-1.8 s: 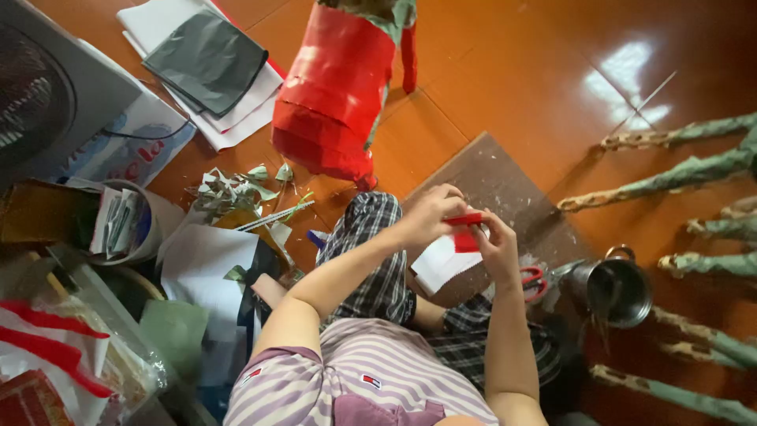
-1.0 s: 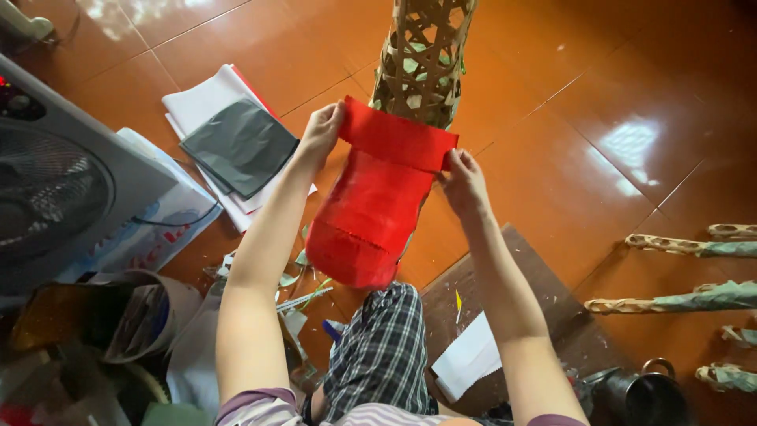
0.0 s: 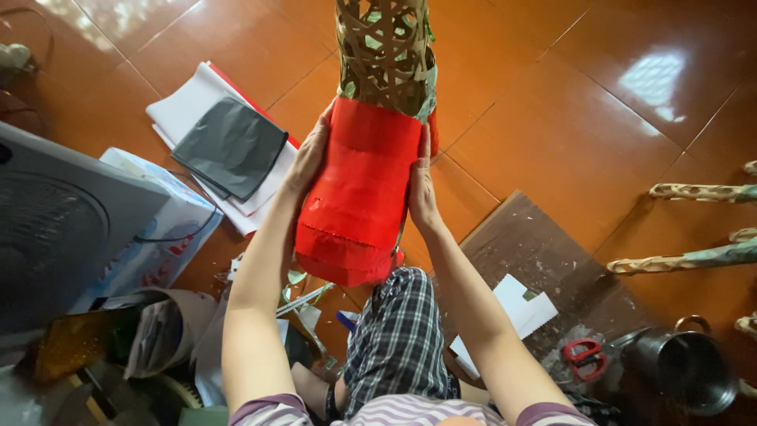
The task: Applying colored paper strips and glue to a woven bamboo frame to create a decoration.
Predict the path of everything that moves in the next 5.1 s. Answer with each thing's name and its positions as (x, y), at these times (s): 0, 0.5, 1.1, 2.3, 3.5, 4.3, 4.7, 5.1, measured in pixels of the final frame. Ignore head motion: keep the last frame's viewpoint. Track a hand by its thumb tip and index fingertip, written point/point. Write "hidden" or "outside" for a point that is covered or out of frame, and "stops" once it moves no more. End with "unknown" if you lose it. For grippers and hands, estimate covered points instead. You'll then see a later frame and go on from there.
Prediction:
woven bamboo horse frame with red paper: (374, 142) (360, 152) stops
red paper strip with white back: (376, 128) (392, 121) hidden hidden hidden hidden hidden hidden
red paper strip with white back: (502, 305) (502, 305) (514, 327) (498, 322) (494, 311) (495, 313) (493, 315) (506, 332)
thin glue brush: hidden hidden hidden (680, 405) (512, 385) (525, 310) (536, 326) (661, 383)
left hand: (324, 116)/(344, 97) (312, 105)/(329, 93) (480, 330)/(477, 330) (478, 342)/(484, 335) (475, 329)/(483, 332) (474, 330)/(482, 334) (473, 331)/(481, 336) (489, 343)/(498, 346)
right hand: (418, 158)/(429, 131) (433, 205)/(453, 174) (484, 355)/(488, 351) outside outside/(514, 414) (520, 342)/(519, 324) (531, 359)/(528, 342) (645, 394)/(642, 389)

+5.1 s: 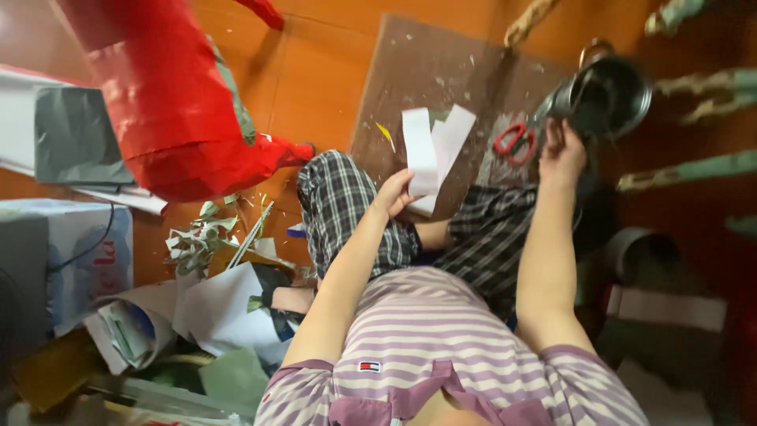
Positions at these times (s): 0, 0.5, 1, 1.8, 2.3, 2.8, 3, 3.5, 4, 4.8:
woven bamboo horse frame with red paper: (148, 65) (148, 65) (148, 65) (148, 65) (114, 50) (87, 51) (118, 93) (202, 84) (230, 63) (265, 26)
red paper strip with white back: (420, 150) (426, 152) (318, 162) (37, 68) (67, 19) (34, 30) (83, 82) (179, 77) (206, 60) (243, 23)
thin glue brush: (576, 101) (543, 147) stops
left hand: (412, 170)/(424, 167) (397, 146)/(414, 148) (292, 168)/(263, 130) outside outside/(0, 15) outside/(22, 3) outside/(59, 14) (59, 49)/(125, 46) (109, 45)/(175, 40) outside
right hand: (568, 121)/(566, 118) (435, 157)/(424, 148) (323, 131)/(317, 124) outside/(92, 7) outside outside (98, 28)/outside (217, 40)/outside (242, 80)/(211, 16) outside

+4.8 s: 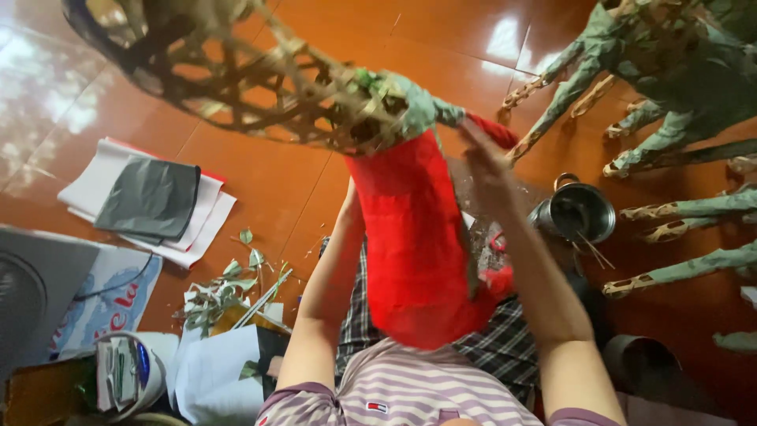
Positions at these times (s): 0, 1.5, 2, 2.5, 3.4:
woven bamboo horse frame with red paper: (390, 160) (510, 143) (502, 143) (489, 159) (499, 146)
left hand: (375, 111)/(413, 108) (409, 226)/(402, 189) (426, 234)/(416, 219) (425, 241)/(415, 221) (421, 224)/(420, 205)

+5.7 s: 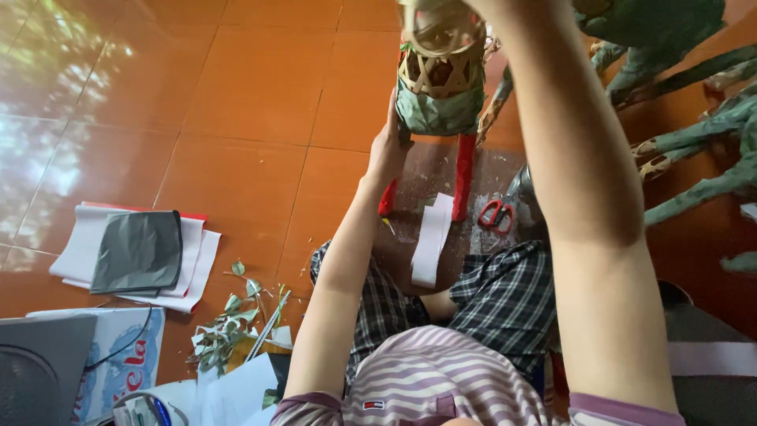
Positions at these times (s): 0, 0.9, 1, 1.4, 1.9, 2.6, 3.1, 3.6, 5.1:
woven bamboo horse frame with red paper: (441, 83) (444, 52) (435, 58) (431, 57) (434, 60) (452, 77) stops
left hand: (409, 141)/(390, 90) (441, 90)/(411, 43) (452, 83)/(415, 31) (430, 86)/(416, 44) (407, 146)/(386, 113) (426, 274)/(424, 270) (432, 279)/(431, 275) (430, 270)/(433, 270) (431, 270)/(433, 270)
right hand: outside (547, 233)/(526, 221) (545, 230)/(524, 220) (548, 225)/(527, 216) (549, 225)/(529, 216) (516, 232)/(502, 226) stops

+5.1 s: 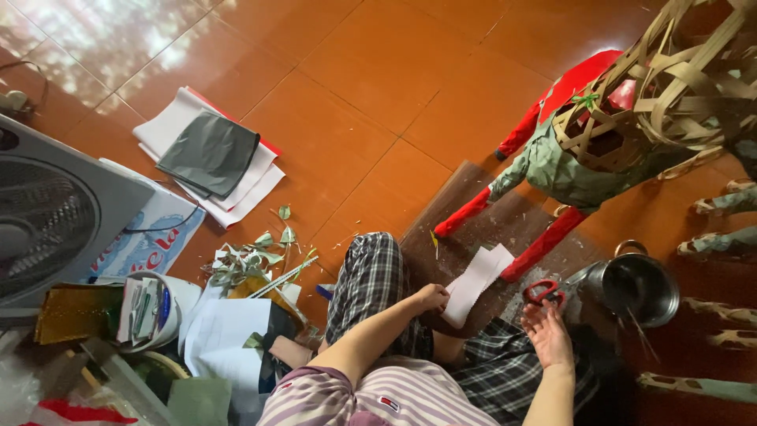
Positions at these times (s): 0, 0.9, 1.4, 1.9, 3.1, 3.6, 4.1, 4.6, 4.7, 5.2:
red paper strip with white back: (471, 285) (471, 286) (469, 285) (472, 283) (470, 280) (469, 272) (456, 264) stops
thin glue brush: (640, 331) (640, 331) (640, 331) (640, 331) (640, 331) (640, 331) (640, 331) (630, 308) stops
left hand: (456, 298)/(457, 299) (455, 298)/(457, 298) (455, 296)/(457, 297) (457, 303)/(457, 298) (456, 308)/(457, 300) (458, 289)/(465, 290) (449, 284)/(457, 279) stops
right hand: (552, 308)/(543, 297) (551, 308)/(541, 297) (550, 308)/(540, 297) (551, 306)/(543, 296) (545, 310)/(538, 301) (464, 307)/(463, 293) (452, 324)/(457, 296) (611, 319)/(625, 311) (612, 330)/(626, 326) (620, 339)/(639, 340)

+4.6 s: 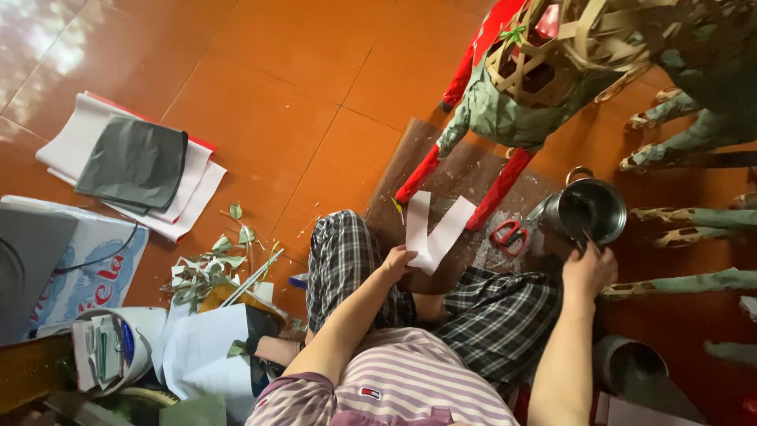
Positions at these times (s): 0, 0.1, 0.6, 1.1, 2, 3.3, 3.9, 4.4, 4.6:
red paper strip with white back: (418, 227) (417, 225) (417, 227) (420, 228) (434, 242) (430, 231) (430, 227) (424, 232) (426, 234)
thin glue brush: (585, 237) (586, 234) (586, 237) (584, 234) (550, 274) (437, 284) (445, 284) (435, 212) (449, 222)
left hand: (419, 248)/(422, 244) (419, 248)/(422, 244) (419, 253)/(421, 243) (422, 255)/(425, 244) (426, 271)/(431, 260) (416, 253)/(426, 253) (417, 246)/(429, 244) (414, 252)/(425, 252) (416, 254)/(426, 253)
right hand: (572, 246)/(584, 235) (575, 255)/(587, 248) (584, 260)/(600, 256) (588, 246)/(590, 244) (534, 306)/(536, 294) (452, 316)/(450, 307) (464, 321)/(456, 302) (439, 246)/(438, 228) (452, 255)/(451, 239)

